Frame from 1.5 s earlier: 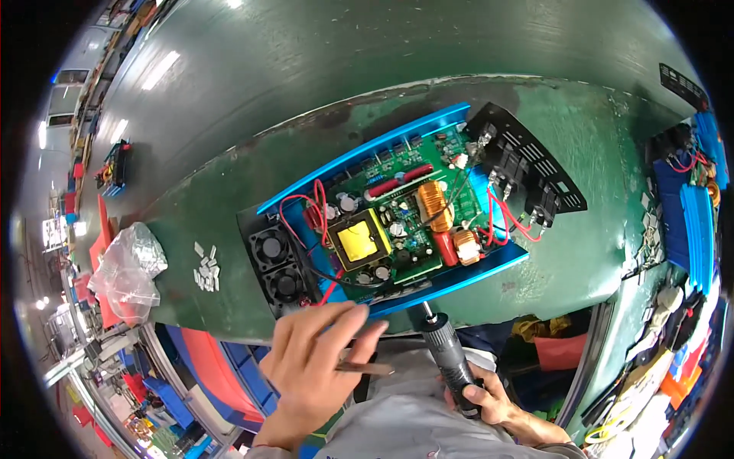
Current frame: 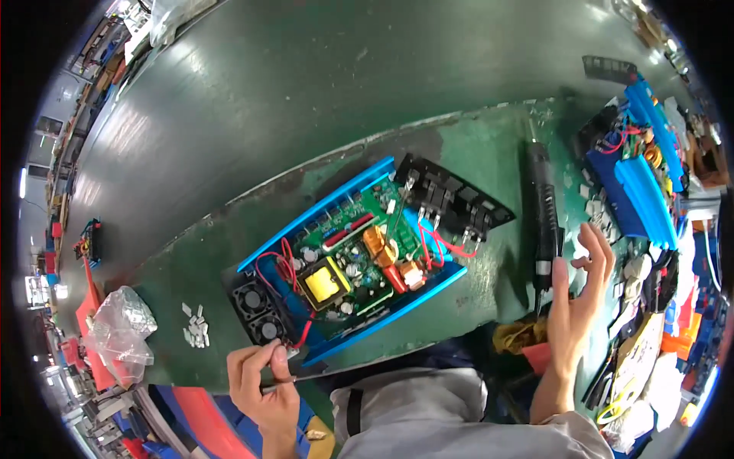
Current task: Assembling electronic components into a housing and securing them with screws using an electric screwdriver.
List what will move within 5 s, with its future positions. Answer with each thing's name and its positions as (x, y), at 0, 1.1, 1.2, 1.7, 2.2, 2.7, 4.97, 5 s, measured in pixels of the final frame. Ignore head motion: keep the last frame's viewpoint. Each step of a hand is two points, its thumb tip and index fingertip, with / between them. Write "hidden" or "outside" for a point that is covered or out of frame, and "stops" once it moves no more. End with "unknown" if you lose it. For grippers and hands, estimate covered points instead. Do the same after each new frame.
black electric screwdriver: (544, 212) (544, 212) (544, 212) (544, 212) (544, 212) (544, 212) (415, 372) (413, 371)
metal tweezers: (281, 383) (323, 384) (287, 370) (216, 288) (287, 340) (267, 369) (315, 339) (315, 339)
left hand: (276, 351)/(270, 345) (314, 352)/(304, 352) (269, 346)/(261, 347) (213, 302)/(209, 297) (294, 341)/(268, 327) (251, 353)/(294, 339) (319, 334)/(314, 328) (319, 334)/(314, 327)
right hand: (553, 266)/(573, 233) (528, 252)/(533, 231) (530, 263)/(530, 244) (517, 309)/(510, 261) (324, 318)/(317, 292) (354, 335)/(351, 320) (425, 411)/(428, 376) (424, 410)/(427, 375)

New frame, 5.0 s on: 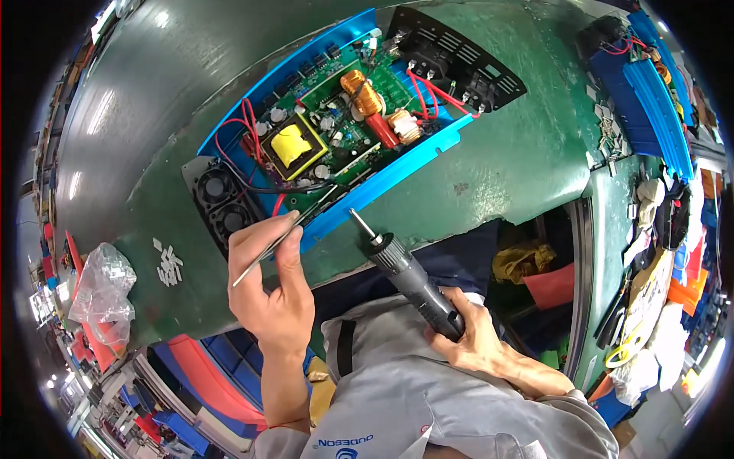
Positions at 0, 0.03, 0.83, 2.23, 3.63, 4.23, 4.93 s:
open blue inverter housing with circuit board: (333, 129) (333, 129) (333, 129) (332, 131) (335, 122) (339, 127) (292, 154)
black electric screwdriver: (413, 281) (411, 281) (425, 294) (425, 299) (506, 251) (526, 99) (526, 99)
metal tweezers: (283, 236) (283, 237) (289, 252) (343, 269) hidden hidden hidden
left hand: (288, 231)/(281, 221) (289, 230)/(282, 221) (306, 234)/(293, 226) (320, 250)/(322, 210) (262, 136)/(258, 130) (285, 85)/(254, 113) (231, 166)/(226, 201)
right hand: (428, 336)/(429, 293) (427, 336)/(429, 293) (459, 283)/(412, 337) (425, 346)/(432, 320) (520, 283)/(494, 271) outside outside

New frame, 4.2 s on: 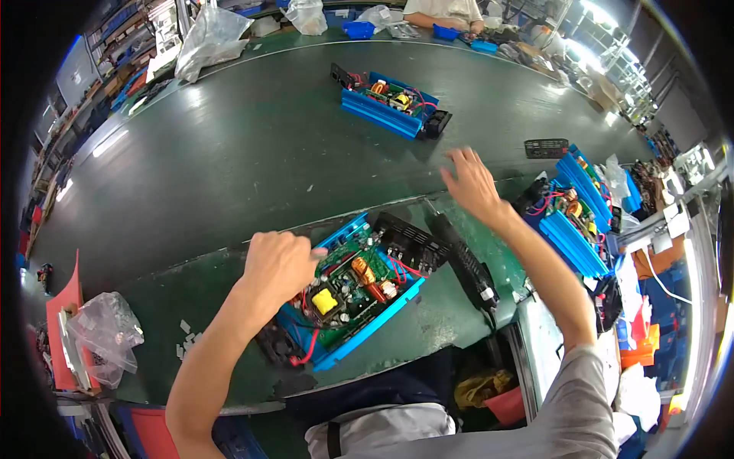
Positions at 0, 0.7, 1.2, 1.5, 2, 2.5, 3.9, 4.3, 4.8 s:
open blue inverter housing with circuit board: (346, 287) (311, 298) (313, 295) (313, 298) (351, 292) (349, 296) (351, 294) stops
open blue inverter housing with circuit board: (388, 104) (417, 133) (455, 130) (572, 150) (579, 187) (572, 216) stops
left hand: (317, 252)/(291, 263) (267, 295)/(254, 318) (267, 306)/(270, 345) (262, 308)/(271, 348) (343, 331)/(369, 349) (303, 352)/(290, 340) (196, 344)/(188, 338) (182, 334)/(175, 331) (183, 333)/(177, 333)
right hand: (442, 170)/(447, 156) (426, 165)/(424, 159) (436, 154)/(437, 137) (553, 173)/(561, 151) (591, 217)/(597, 198) (473, 304)/(480, 282) (415, 349)/(413, 346) (386, 366)/(385, 360) (388, 338)/(394, 332)

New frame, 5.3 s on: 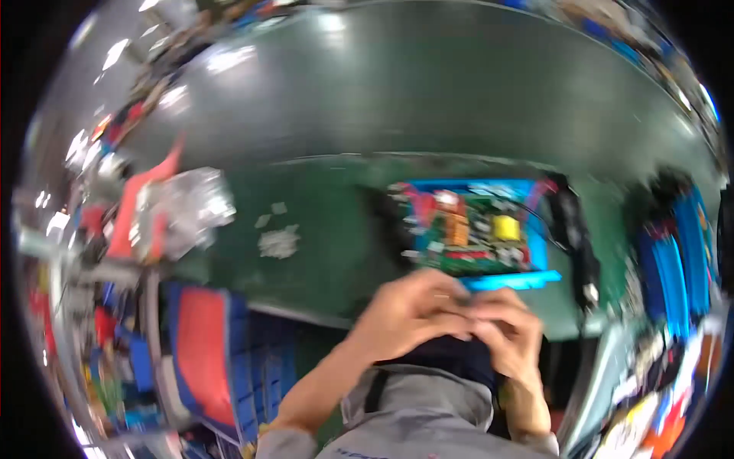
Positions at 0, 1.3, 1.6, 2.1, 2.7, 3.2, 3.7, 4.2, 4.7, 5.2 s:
black electric screwdriver: (577, 252) (577, 252) (581, 267) (484, 357) (473, 347) (489, 367) (508, 368) (489, 350) (495, 366) (493, 366)
metal tweezers: hidden (469, 282) (450, 267) (423, 240) (445, 238) (451, 272) (466, 293) (471, 302) (475, 311) (480, 320)
left hand: (460, 321)/(459, 299) (470, 294)/(468, 281) (458, 274)/(456, 265) (452, 252)/(453, 243) (469, 249)/(466, 236) (482, 274)/(484, 268) (484, 282)/(491, 272) (495, 285)/(499, 274) (484, 295)/(498, 271) (477, 296)/(492, 275)
right hand: (467, 326)/(465, 311) (571, 304)/(579, 293) (575, 303)/(598, 281) (468, 400)/(483, 380) (465, 389)/(475, 365) (515, 371)/(465, 377) (529, 374)/(479, 393) (493, 383)/(468, 407) (493, 392)/(468, 386) (524, 380)/(467, 386)

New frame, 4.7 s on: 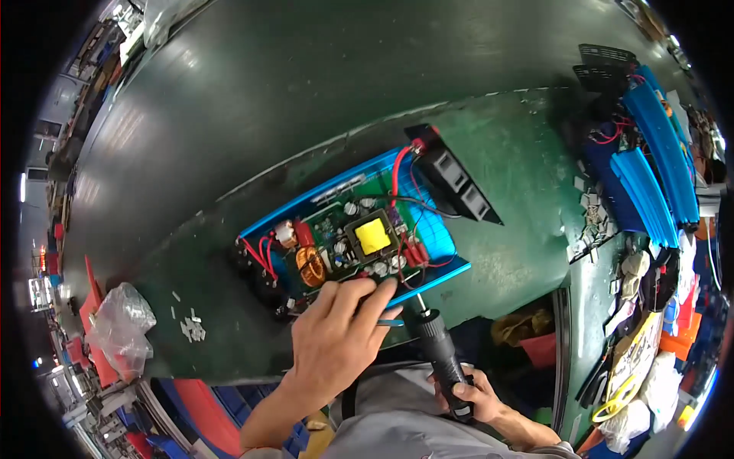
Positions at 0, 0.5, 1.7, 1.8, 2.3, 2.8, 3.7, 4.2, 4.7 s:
black electric screwdriver: (443, 360) (440, 359) (444, 363) (444, 366) (464, 342) (477, 334) (421, 360) (383, 371) (378, 368)
metal tweezers: (388, 322) (394, 328) (408, 348) (408, 349) (300, 339) (226, 323) stops
left hand: (383, 313)/(384, 284) (374, 317)/(381, 287) (375, 327)/(392, 286) (370, 329)/(398, 284) (381, 317)/(385, 287) (202, 306)/(188, 295) (216, 289)/(224, 279) (303, 306)/(303, 295) (309, 295)/(309, 291)
right hand: (450, 390)/(427, 381) (481, 365)/(429, 377) (475, 375)/(436, 375) (474, 372)/(429, 376) (496, 350)/(460, 346) (490, 349)/(465, 353) (440, 379)/(420, 370) (412, 388)/(398, 367) (406, 385)/(390, 370)

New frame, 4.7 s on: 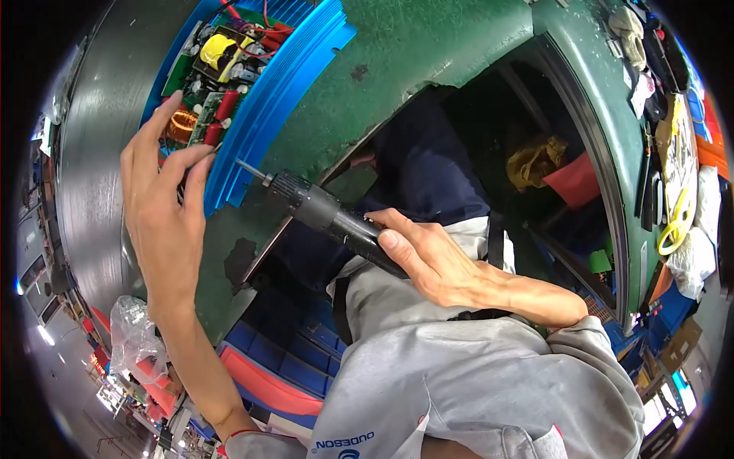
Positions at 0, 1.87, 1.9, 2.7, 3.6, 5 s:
black electric screwdriver: (338, 223) (368, 173) (381, 162) (442, 150) (370, 188) (412, 202)
left hand: (195, 158)/(193, 153) (169, 221)/(159, 204) (164, 232)/(154, 218) (168, 279)/(160, 272) (176, 132)/(181, 110) (248, 152)/(247, 116)
right hand: (383, 232)/(368, 225) (411, 208)/(397, 201) (413, 205)/(402, 195) (451, 178)/(433, 163) (419, 200)/(393, 192) (445, 174)/(400, 234)

